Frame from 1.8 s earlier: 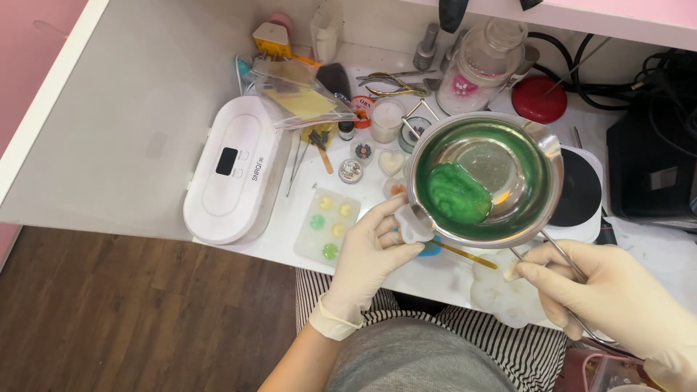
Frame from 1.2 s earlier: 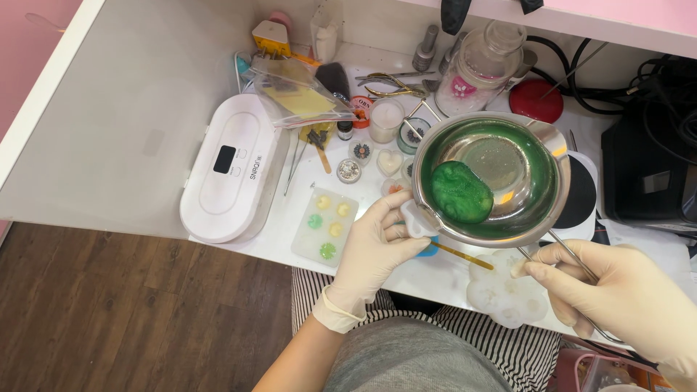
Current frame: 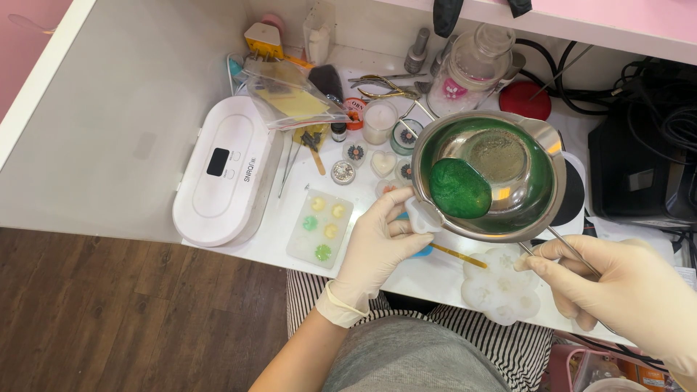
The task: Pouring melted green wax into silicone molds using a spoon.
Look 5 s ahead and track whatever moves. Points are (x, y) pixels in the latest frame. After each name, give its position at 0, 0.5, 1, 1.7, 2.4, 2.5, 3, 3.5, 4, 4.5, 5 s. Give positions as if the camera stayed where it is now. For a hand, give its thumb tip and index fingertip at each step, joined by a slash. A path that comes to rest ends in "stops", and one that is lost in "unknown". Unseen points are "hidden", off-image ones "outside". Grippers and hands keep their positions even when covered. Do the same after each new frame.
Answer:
steel melting pot with wire handle: (488, 176) (487, 179) (487, 182) (487, 182) (486, 181) (486, 181) (487, 183) (493, 179) (525, 167) (522, 167) (531, 163)
right hand: (536, 264)/(533, 267) (536, 269)/(534, 268) (540, 271)/(536, 270) (542, 272)/(537, 272) (539, 270)/(536, 272) (539, 271)/(537, 272) (540, 273)/(538, 274) (546, 274)/(542, 273) (574, 268)/(575, 275) (569, 266)/(569, 274) (574, 263)/(574, 272)

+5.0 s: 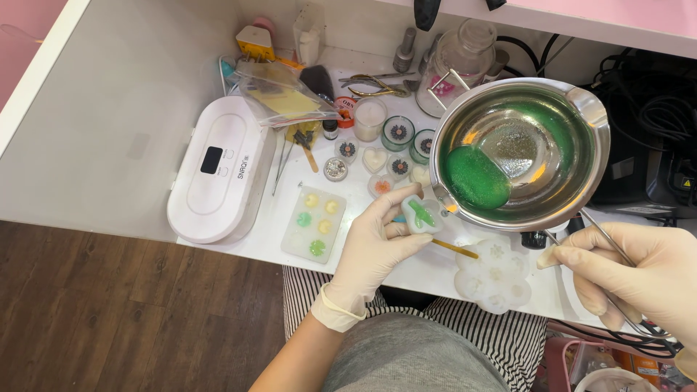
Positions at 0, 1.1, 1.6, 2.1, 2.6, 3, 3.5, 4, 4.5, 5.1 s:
steel melting pot with wire handle: (519, 155) (508, 164) (502, 169) (501, 171) (500, 174) stops
right hand: (564, 249)/(565, 259) (558, 262)/(556, 265) (558, 266)/(552, 268) (559, 267)/(550, 267) (558, 269)/(551, 268) stops

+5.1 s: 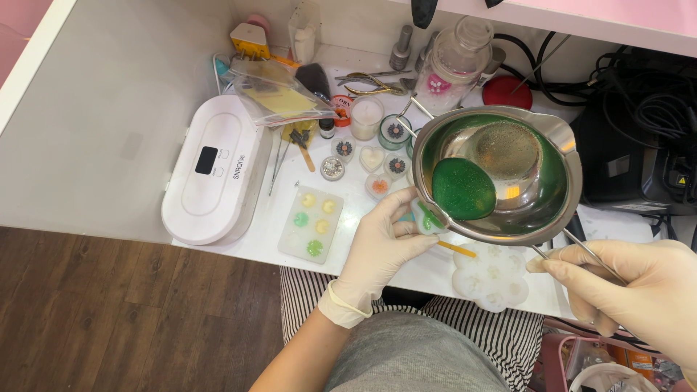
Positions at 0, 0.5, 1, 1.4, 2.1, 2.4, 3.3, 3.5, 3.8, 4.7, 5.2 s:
steel melting pot with wire handle: (497, 175) (499, 176) (511, 167) (560, 157) (541, 171) (519, 173) (508, 173) (507, 173) (505, 172) (523, 158) (521, 162)
right hand: (558, 270)/(554, 269) (561, 272)/(554, 270) (566, 261)/(564, 268) (614, 257)/(602, 268) (583, 270)/(578, 278) (567, 275)/(563, 276) (560, 275)/(553, 274) (560, 274)/(553, 272) (562, 273)/(555, 272) (572, 257)/(567, 264) (574, 256)/(565, 264)

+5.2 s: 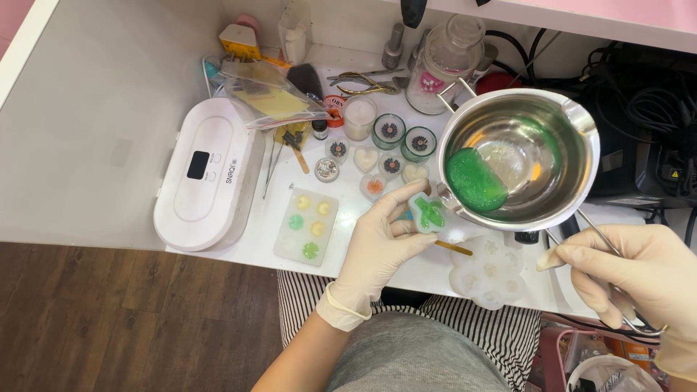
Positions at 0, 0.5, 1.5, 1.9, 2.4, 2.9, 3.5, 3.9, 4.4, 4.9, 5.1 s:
steel melting pot with wire handle: (518, 159) (558, 174) (543, 172) (548, 168) stops
small cactus-shaped silicone mold: (427, 212) (442, 210) (448, 213) (446, 215) (422, 212) (393, 202) (368, 205) (333, 218) (262, 225) (244, 229) (244, 229)
left hand: (431, 241)/(423, 183) (446, 239)/(439, 181) (452, 240)/(445, 184) (447, 243)/(442, 187) (426, 234)/(415, 183) (398, 221)/(385, 173) (372, 224)/(357, 178) (341, 238)/(323, 192) (279, 243)/(251, 199) (260, 245)/(231, 205) (260, 244)/(231, 204)
right hand: (572, 251)/(564, 260) (592, 251)/(569, 269) (584, 231)/(557, 241) (648, 235)/(640, 230) (458, 219)/(439, 215) (424, 208)/(407, 192) (403, 201)/(383, 192) (376, 205)/(358, 198) (337, 204)/(341, 201) (291, 272)/(280, 198) (294, 268)/(285, 198)

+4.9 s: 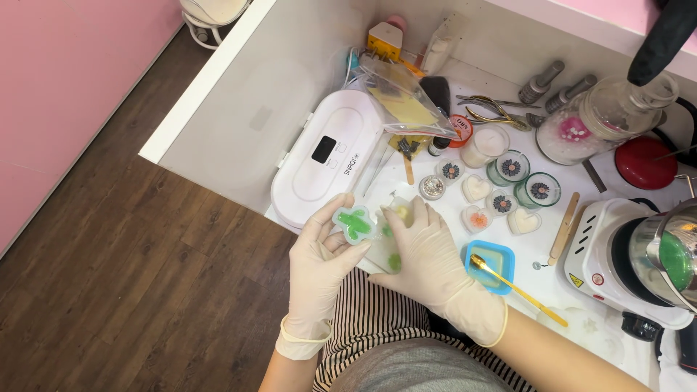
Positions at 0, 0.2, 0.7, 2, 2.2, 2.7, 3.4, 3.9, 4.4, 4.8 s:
small cactus-shaped silicone mold: (354, 224) (354, 224) (360, 222) (391, 224) (388, 226) (382, 226) (368, 225) (363, 227) stops
rectangular six-cavity silicone mold: (394, 234) (396, 234) (406, 247) (412, 251) stops
left hand: (369, 245)/(346, 196) (369, 244)/(346, 195) (374, 245)/(353, 195) (401, 242)/(380, 200) (397, 245)/(376, 204) (378, 245)/(368, 210) (359, 238)/(355, 216) (360, 244)/(348, 226) (362, 247)/(350, 229) (363, 247)/(351, 231)
right hand: (374, 278)/(385, 202) (377, 274)/(388, 203) (390, 282)/(398, 208) (416, 227)/(404, 220) (412, 225)/(401, 221) (404, 224)/(394, 219) (389, 215)/(379, 211) (375, 216)/(370, 213) stops

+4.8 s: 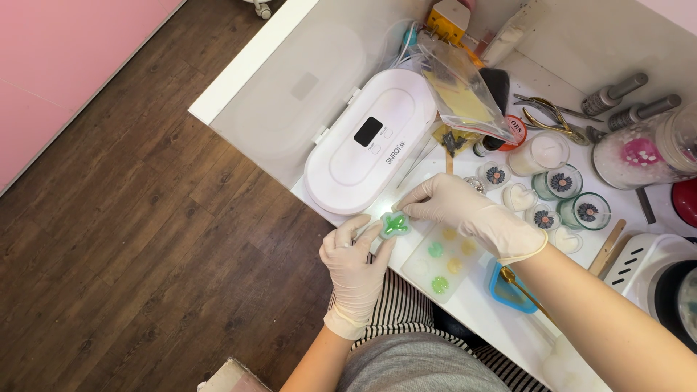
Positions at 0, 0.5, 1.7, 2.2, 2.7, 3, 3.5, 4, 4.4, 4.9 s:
long gold spoon: (526, 294) (526, 294) (526, 294) (597, 342) outside outside outside outside outside outside
blue square silicone mold: (514, 287) (514, 287) (514, 287) (514, 287) (514, 287) (515, 286) (524, 310) (540, 310) (562, 317) (562, 317)
left hand: (392, 244)/(382, 225) (394, 245)/(381, 226) (459, 284)/(466, 261) (475, 278)/(491, 252) (493, 313)/(517, 250) (495, 308)/(513, 252) (502, 336)/(526, 272) (518, 333)/(540, 272) (532, 319)/(541, 262) outside
right hand: (406, 214)/(399, 209) (406, 212)/(399, 206) (555, 312)/(559, 293) (604, 363)/(613, 348) unknown

